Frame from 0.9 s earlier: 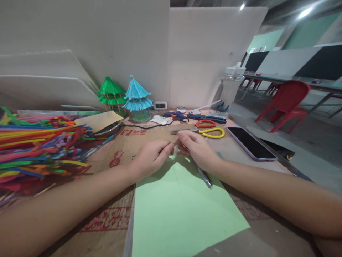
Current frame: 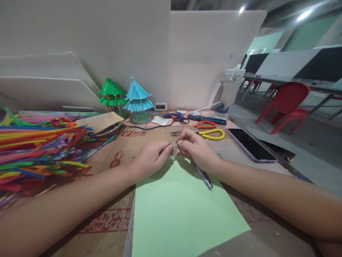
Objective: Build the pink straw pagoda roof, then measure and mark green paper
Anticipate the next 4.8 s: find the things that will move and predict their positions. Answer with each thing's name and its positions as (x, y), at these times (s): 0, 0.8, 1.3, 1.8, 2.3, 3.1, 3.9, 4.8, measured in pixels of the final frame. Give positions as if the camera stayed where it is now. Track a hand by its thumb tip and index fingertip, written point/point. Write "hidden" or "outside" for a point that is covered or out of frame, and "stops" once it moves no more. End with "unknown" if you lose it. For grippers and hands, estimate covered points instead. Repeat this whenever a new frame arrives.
right hand: (178, 145)/(182, 141) (175, 135)/(177, 142) (177, 133)/(180, 143) (175, 142)/(179, 140) (180, 130)/(182, 142) (176, 142)/(179, 140) (172, 142)/(176, 141) (180, 135)/(178, 135)

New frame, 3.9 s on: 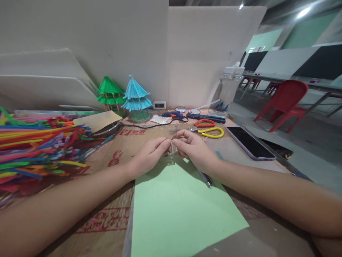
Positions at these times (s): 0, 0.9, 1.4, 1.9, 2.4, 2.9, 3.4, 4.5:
clear plastic ruler: (173, 151) (176, 147) (176, 147) (177, 146) (176, 145) (176, 144) (176, 144) (172, 139)
left hand: (171, 141)/(166, 154) (172, 146)/(168, 157) (172, 147)/(169, 158) (172, 148)/(169, 159) (172, 146)/(168, 157) (171, 144)/(167, 156) (172, 146)/(169, 158) (168, 134)/(162, 132)
right hand: (170, 140)/(175, 140) (179, 133)/(177, 133) (181, 132)/(182, 135) (182, 134)/(182, 134) (182, 131)/(180, 132) (180, 127)/(180, 127) (181, 131)/(181, 131) (185, 120)/(186, 122)

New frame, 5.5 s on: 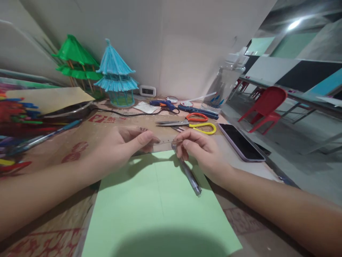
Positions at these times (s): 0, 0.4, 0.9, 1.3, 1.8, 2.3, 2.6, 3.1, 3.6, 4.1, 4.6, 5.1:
left hand: (156, 132)/(155, 147) (155, 134)/(155, 144) (157, 144)/(154, 150) (156, 141)/(154, 149) (159, 132)/(154, 147) (159, 134)/(155, 147) (160, 134)/(155, 146) (158, 130)/(155, 145) (158, 140)/(157, 147) (157, 133)/(156, 144) (157, 139)/(152, 149) (157, 145)/(157, 148)
right hand: (180, 142)/(176, 142) (179, 143)/(180, 141) (181, 145)/(185, 145) (179, 142)/(181, 143) (180, 142)/(184, 133) (181, 143)/(181, 141) (184, 144)/(179, 142) (181, 133)/(178, 135) (182, 134)/(183, 138) (185, 129)/(184, 139) (181, 133)/(181, 134) (184, 145)/(184, 147)

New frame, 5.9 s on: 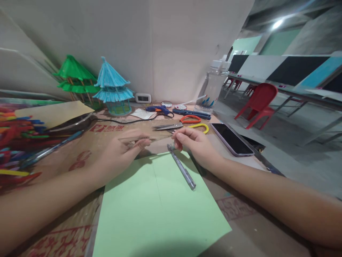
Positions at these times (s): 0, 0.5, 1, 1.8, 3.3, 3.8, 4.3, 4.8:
left hand: (150, 140)/(152, 143) (150, 149)/(156, 145) (151, 142)/(154, 144) (154, 135)/(157, 143) (154, 147)/(152, 155) (153, 143)/(151, 154) (151, 139)/(152, 144) (153, 143)/(152, 152)
right hand: (175, 134)/(174, 138) (174, 140)/(176, 141) (176, 138)/(175, 140) (176, 137)/(175, 138) (180, 142)/(178, 148) (181, 134)/(183, 142) (174, 137)/(175, 136) (175, 139)/(175, 140)

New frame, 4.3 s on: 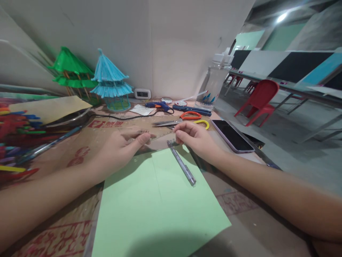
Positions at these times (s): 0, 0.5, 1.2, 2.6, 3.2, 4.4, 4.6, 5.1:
clear plastic ruler: (152, 141) (150, 141) (149, 146) (151, 143) (149, 144) (163, 143) (166, 140) (154, 133)
left hand: (151, 135)/(152, 140) (153, 139)/(151, 148) (151, 144)/(153, 144) (154, 137)/(153, 148) (155, 142)/(157, 149) (159, 150)/(154, 156) (157, 152)/(163, 156) (149, 143)/(156, 154)
right hand: (175, 133)/(175, 133) (176, 135)/(175, 137) (176, 138)/(175, 144) (176, 141)/(177, 142) (181, 142)/(178, 146) (178, 126)/(177, 133) (173, 127)/(169, 128) (139, 116)/(144, 113)

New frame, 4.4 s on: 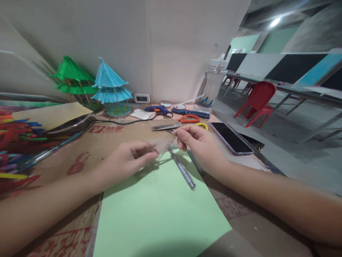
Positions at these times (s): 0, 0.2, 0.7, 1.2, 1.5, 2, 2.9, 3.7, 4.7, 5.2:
clear plastic ruler: (162, 147) (165, 145) (153, 138) (155, 140) (156, 140) (156, 141) (158, 140) (157, 143) (160, 145) (158, 142)
left hand: (158, 154)/(154, 160) (156, 156)/(162, 160) (148, 148)/(155, 158) (151, 151)/(159, 157) (151, 152)/(158, 158) (152, 153)/(159, 159) (152, 152)/(158, 162) (153, 155)/(158, 160) (153, 157)/(158, 163) (150, 151)/(154, 162)
right hand: (176, 130)/(176, 137) (172, 131)/(168, 132) (138, 123)/(142, 119) (148, 129)/(153, 125) (150, 128)/(157, 126) (153, 132)/(157, 126) (149, 118)/(147, 121) (154, 126)/(159, 125) (158, 134)/(158, 131) (150, 119)/(149, 122)

